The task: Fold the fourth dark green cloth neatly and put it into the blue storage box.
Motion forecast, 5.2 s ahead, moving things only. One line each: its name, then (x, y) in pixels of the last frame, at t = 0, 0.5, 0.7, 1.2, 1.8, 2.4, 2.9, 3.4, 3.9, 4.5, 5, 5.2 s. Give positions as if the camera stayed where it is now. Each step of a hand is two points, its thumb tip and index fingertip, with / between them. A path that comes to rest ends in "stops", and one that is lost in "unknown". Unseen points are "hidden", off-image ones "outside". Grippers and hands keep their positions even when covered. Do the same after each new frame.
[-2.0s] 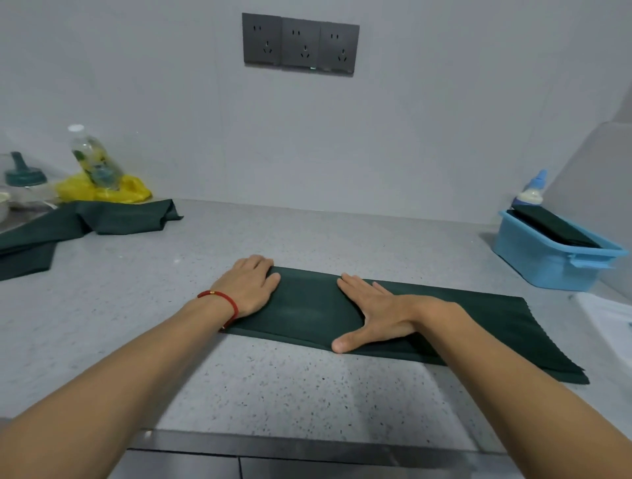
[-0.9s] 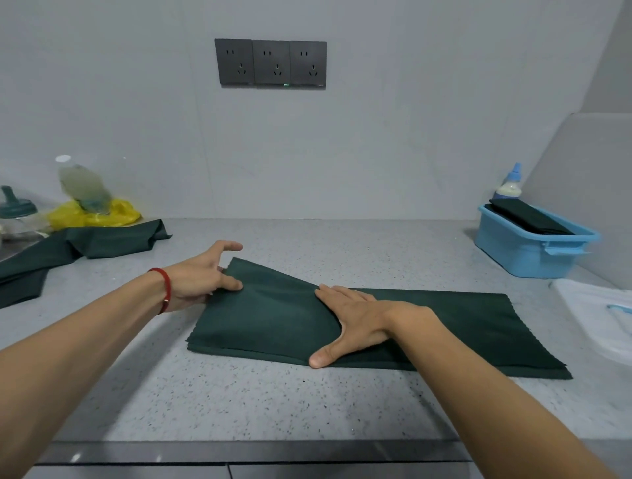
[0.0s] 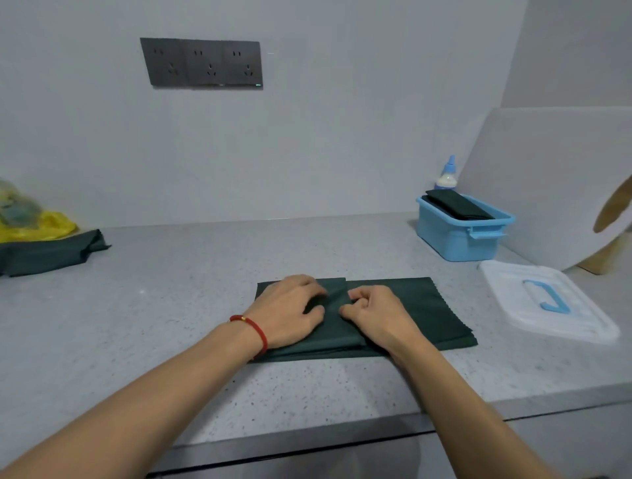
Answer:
dark green cloth: (355, 318) (357, 319) (362, 321) (365, 314) (358, 298) (315, 317) (314, 320) (308, 321) (319, 327) (312, 323) (307, 319) (311, 307)
left hand: (323, 304)/(327, 289) (346, 328)/(342, 290) (355, 346)/(347, 294) (363, 345)/(348, 292) (370, 330)/(350, 284) (286, 309)/(268, 294) (257, 289)/(258, 280) (264, 293)/(260, 281) (311, 284)/(305, 267) (285, 304)/(274, 281) (279, 311)/(274, 277) (284, 285)/(277, 254)
right hand: (337, 307)/(344, 299) (347, 305)/(350, 293) (404, 278)/(400, 263) (412, 289)/(422, 299) (371, 235)/(374, 250) (309, 279)/(308, 267) (350, 285)/(363, 303) (324, 284)/(333, 266) (315, 307)/(319, 280) (336, 299)/(340, 277) (334, 300)/(344, 268) (342, 287)/(374, 258)

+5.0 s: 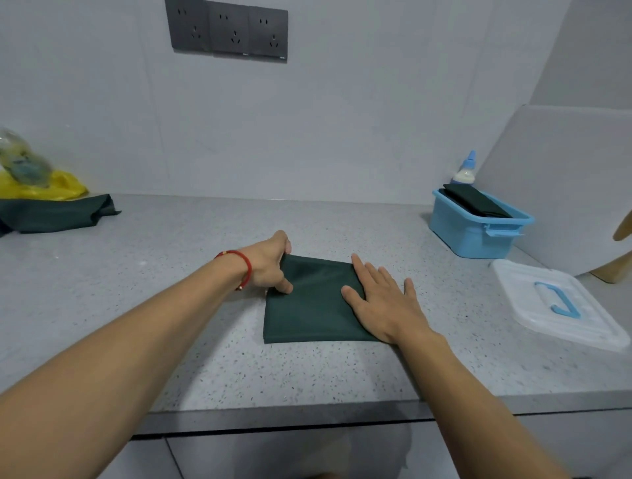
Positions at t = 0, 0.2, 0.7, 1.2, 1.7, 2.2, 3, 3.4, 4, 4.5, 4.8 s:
dark green cloth: (318, 299) (324, 287) (334, 264) (334, 262) (336, 274) (337, 275) (343, 280) (344, 280) (344, 283) (339, 283) (337, 283)
left hand: (291, 289)/(287, 255) (298, 263)/(295, 232) (304, 258)/(308, 249) (296, 265)/(305, 241) (290, 264)/(301, 264) (308, 248)/(322, 250) (337, 292)/(344, 275) (342, 290)/(341, 291) (337, 299)/(328, 300) (319, 283)/(308, 298) (308, 285)/(311, 265)
right hand: (347, 284)/(358, 253) (356, 271)/(390, 246) (357, 264)/(359, 255) (375, 264)/(368, 246) (384, 268)/(368, 267) (373, 277)/(364, 263) (373, 284)/(357, 265) (359, 279)/(353, 262) (358, 290)/(353, 264) (361, 283)/(359, 262) (373, 282)/(369, 269)

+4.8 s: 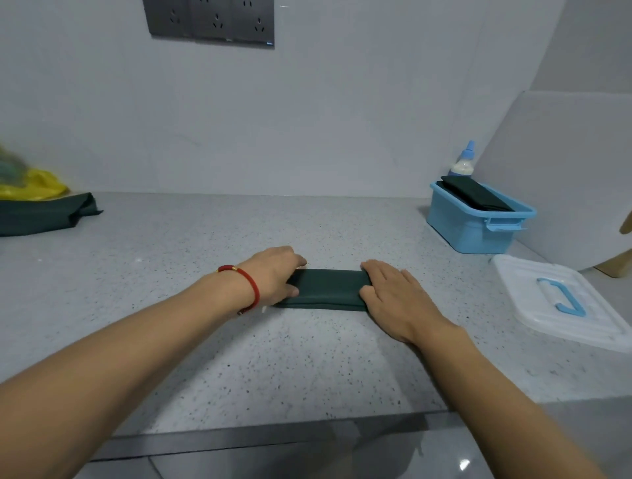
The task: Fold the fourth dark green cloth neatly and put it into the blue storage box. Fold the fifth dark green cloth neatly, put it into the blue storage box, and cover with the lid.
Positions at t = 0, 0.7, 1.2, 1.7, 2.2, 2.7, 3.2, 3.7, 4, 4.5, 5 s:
dark green cloth: (328, 289) (358, 267) (475, 183) (480, 200) (475, 198) (477, 190) stops
dark green cloth: (35, 214) (35, 214) (35, 214) (35, 214) (35, 214) (35, 214) (35, 214) (35, 214) outside (59, 233) (254, 233)
left hand: (298, 291)/(301, 267) (316, 262)/(312, 232) (421, 166)/(431, 161) (449, 183)/(463, 186) (448, 189)/(459, 193) (419, 201)/(437, 187) (218, 255)/(225, 247) (40, 246)/(32, 223) (98, 242)/(103, 234) (185, 269)/(196, 253) (233, 248)/(236, 247)
right hand: (367, 284)/(362, 270) (398, 270)/(414, 241) (509, 190)/(511, 187) (485, 214)/(488, 210) (474, 204)/(477, 224) (448, 218)/(456, 196) (263, 264)/(259, 247) (111, 250)/(117, 241) (132, 239)/(132, 219) (258, 243)/(264, 251) (304, 254)/(310, 238)

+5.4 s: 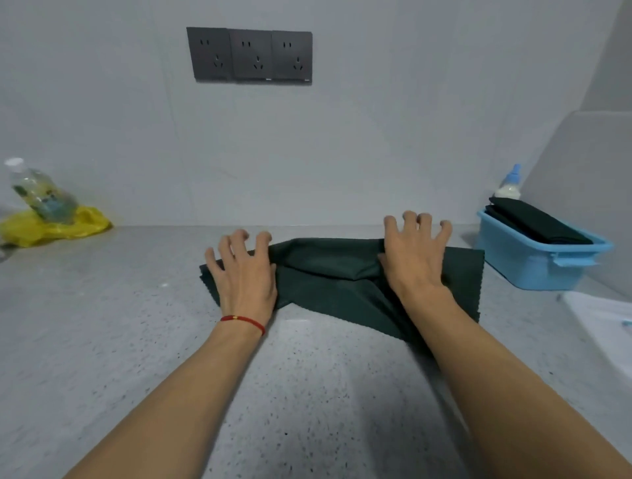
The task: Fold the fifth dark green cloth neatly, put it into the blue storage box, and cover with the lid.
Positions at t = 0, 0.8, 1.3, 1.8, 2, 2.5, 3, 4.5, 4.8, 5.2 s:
dark green cloth: (341, 279) (334, 284) (342, 294) (302, 353) (344, 362) (339, 351) (341, 342) (337, 306) (328, 317) (352, 359)
left hand: (266, 265)/(261, 243) (281, 296)/(284, 259) (295, 282)/(292, 256) (292, 277)/(305, 268) (330, 338)/(325, 309) (330, 340)/(322, 286) (326, 336)/(313, 296) (279, 252)/(273, 241) (460, 385)/(439, 331) (429, 341)/(423, 366)
right hand: (389, 247)/(393, 230) (357, 263)/(360, 280) (379, 250)/(384, 264) (329, 369)/(331, 365) (383, 327)/(380, 308) (400, 251)/(389, 253) (396, 269)/(402, 261) (376, 273)/(379, 256) (417, 285)/(422, 271) (495, 381)/(496, 341)

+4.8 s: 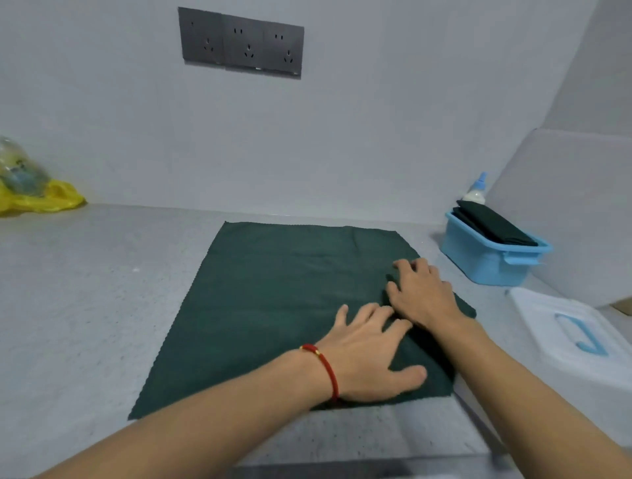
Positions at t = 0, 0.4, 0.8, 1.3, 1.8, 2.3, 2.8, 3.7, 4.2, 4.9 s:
dark green cloth: (306, 301) (323, 331) (320, 328) (349, 340) (315, 284) (318, 270) (320, 271) (319, 271) (329, 301) (329, 302)
left hand: (421, 369)/(407, 321) (397, 329)/(390, 351) (399, 390)/(404, 364) (222, 355)/(247, 344) (216, 272)/(198, 278) (199, 262)/(199, 273) (205, 261)/(197, 270) (301, 280)/(291, 259) (251, 294)/(241, 271) (253, 247)/(264, 233)
right hand: (391, 279)/(397, 267) (453, 366)/(457, 331) (451, 347)/(445, 320) (501, 363)/(491, 360) (442, 291)/(450, 299) (446, 283)/(457, 277) (451, 288)/(454, 278) (350, 284)/(361, 264) (419, 313)/(429, 290) (410, 262)/(403, 243)

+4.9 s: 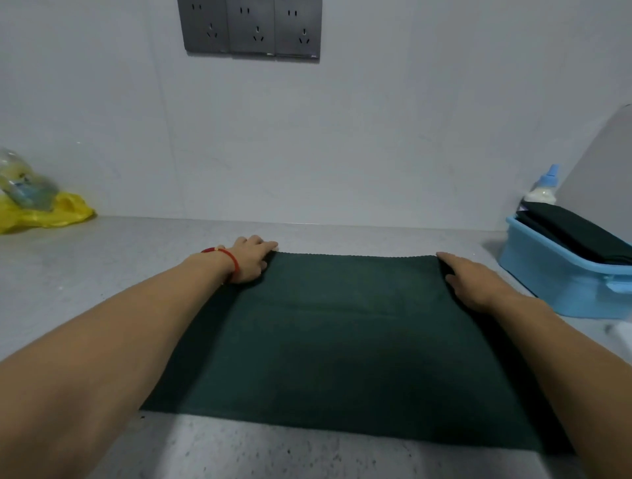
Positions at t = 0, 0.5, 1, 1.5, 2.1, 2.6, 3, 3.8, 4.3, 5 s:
dark green cloth: (351, 336) (354, 348) (349, 450) outside (351, 391) (346, 394) (346, 394) (346, 394) (344, 417) (391, 410)
left hand: (262, 262)/(275, 244) (225, 259)/(233, 259) (160, 383)/(187, 357) (175, 397)/(198, 358) (290, 331)/(294, 298) (241, 320)/(242, 289) (231, 319)/(234, 289) (240, 323)/(239, 293) (181, 346)/(180, 309) (394, 293)/(372, 245)
right hand: (451, 278)/(441, 253) (483, 286)/(489, 281) (566, 434)/(550, 421) (573, 438)/(556, 429) (431, 341)/(438, 311) (414, 319)/(424, 278) (374, 336)/(389, 305) (282, 424)/(295, 316) (284, 472)/(282, 332) (423, 320)/(407, 364)

